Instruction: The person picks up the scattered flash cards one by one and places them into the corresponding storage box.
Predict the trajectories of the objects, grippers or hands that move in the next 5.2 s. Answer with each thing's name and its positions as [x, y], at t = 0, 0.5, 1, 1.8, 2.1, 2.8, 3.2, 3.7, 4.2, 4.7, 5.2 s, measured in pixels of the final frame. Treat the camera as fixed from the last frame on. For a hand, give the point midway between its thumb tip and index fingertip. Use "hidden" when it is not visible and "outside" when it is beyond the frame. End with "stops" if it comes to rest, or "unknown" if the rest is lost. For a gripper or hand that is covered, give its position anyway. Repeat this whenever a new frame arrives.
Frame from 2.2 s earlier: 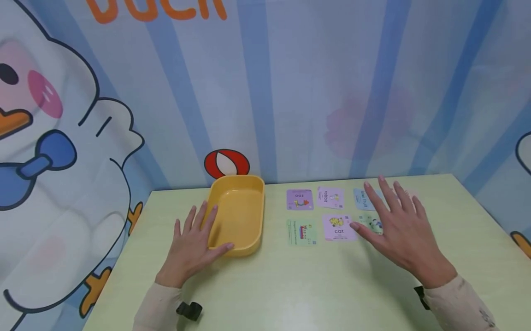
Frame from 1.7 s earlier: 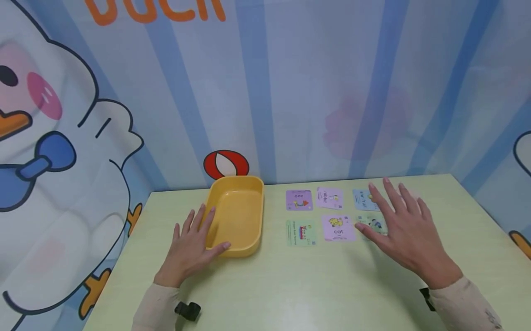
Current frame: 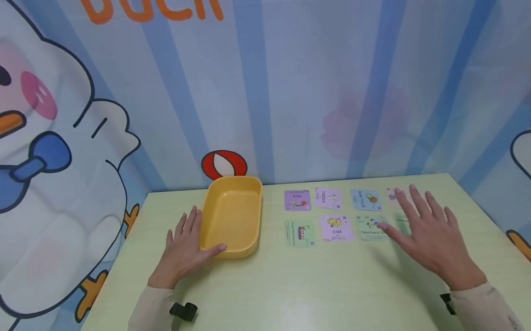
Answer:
right hand: [380, 206] [381, 207] [383, 207] [396, 213] [401, 215] [402, 217] [401, 219] stops

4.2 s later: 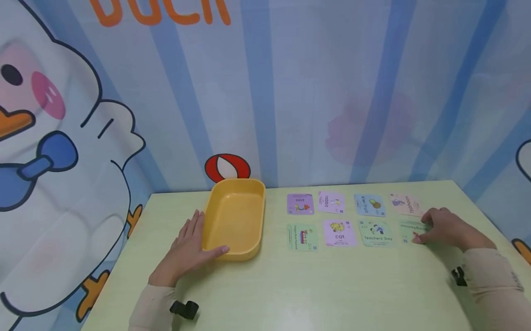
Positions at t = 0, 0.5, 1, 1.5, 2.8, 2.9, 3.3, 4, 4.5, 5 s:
green Spring Festival flash card: [415, 232] [416, 231] [415, 231] [416, 230] [418, 232] [419, 232] [419, 231] [419, 226] [416, 219] [410, 209]
right hand: [407, 225] [408, 225] [408, 226] [406, 225] [404, 221] [404, 221] [403, 218] [404, 212] [404, 204] [401, 197]

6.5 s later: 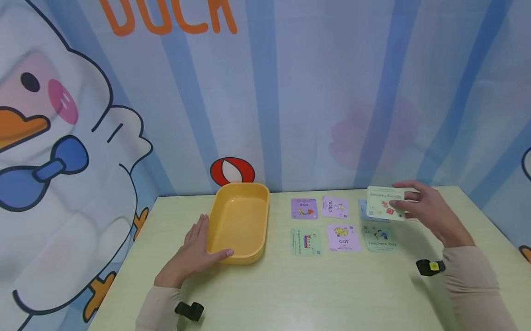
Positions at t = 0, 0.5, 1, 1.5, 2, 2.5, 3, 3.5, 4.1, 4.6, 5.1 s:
green Spring Festival flash card: [386, 203] [380, 202] [375, 201] [367, 200] [360, 200] [357, 200] [350, 200] [344, 201] [337, 201] [333, 201] [325, 201]
right hand: [381, 191] [375, 191] [371, 190] [363, 189] [356, 189] [354, 189] [348, 189] [342, 190] [335, 189] [331, 190] [323, 190]

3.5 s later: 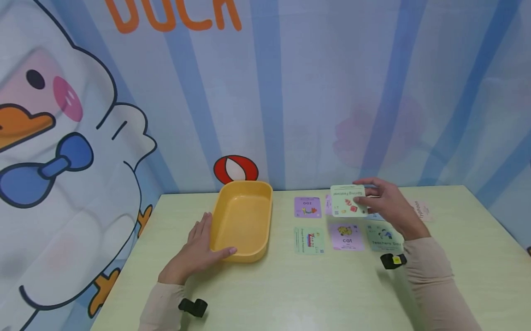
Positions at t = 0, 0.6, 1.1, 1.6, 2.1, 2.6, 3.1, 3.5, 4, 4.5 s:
green Spring Festival flash card: [348, 200] [341, 200] [337, 201] [329, 201] [321, 201] [312, 202] [303, 204] [297, 204] [291, 206] [285, 207]
right hand: [346, 189] [339, 188] [335, 189] [327, 189] [320, 189] [312, 190] [304, 193] [298, 194] [292, 194] [286, 196]

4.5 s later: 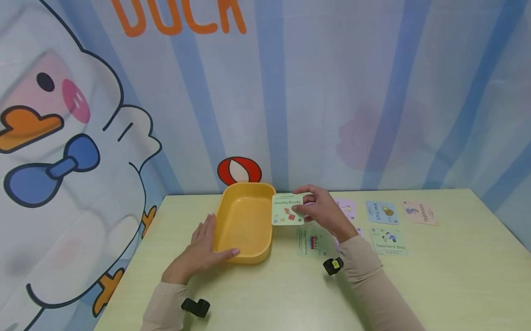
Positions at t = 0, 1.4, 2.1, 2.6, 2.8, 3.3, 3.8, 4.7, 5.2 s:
green Spring Festival flash card: [288, 209] [269, 211] [257, 214] [252, 217] [251, 217] [248, 219] stops
right hand: [289, 198] [274, 200] [263, 203] [258, 206] [256, 206] [254, 208] stops

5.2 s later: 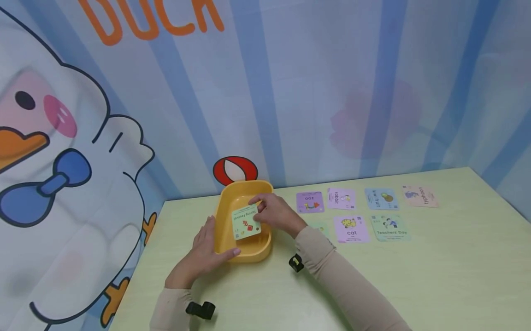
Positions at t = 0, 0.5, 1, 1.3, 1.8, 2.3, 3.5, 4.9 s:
green Spring Festival flash card: [246, 222] [246, 222] [247, 223] [247, 223] [247, 224] [247, 225] [244, 232] [242, 234]
right hand: [252, 209] [251, 209] [252, 209] [252, 210] [252, 210] [251, 211] [250, 212] [284, 208]

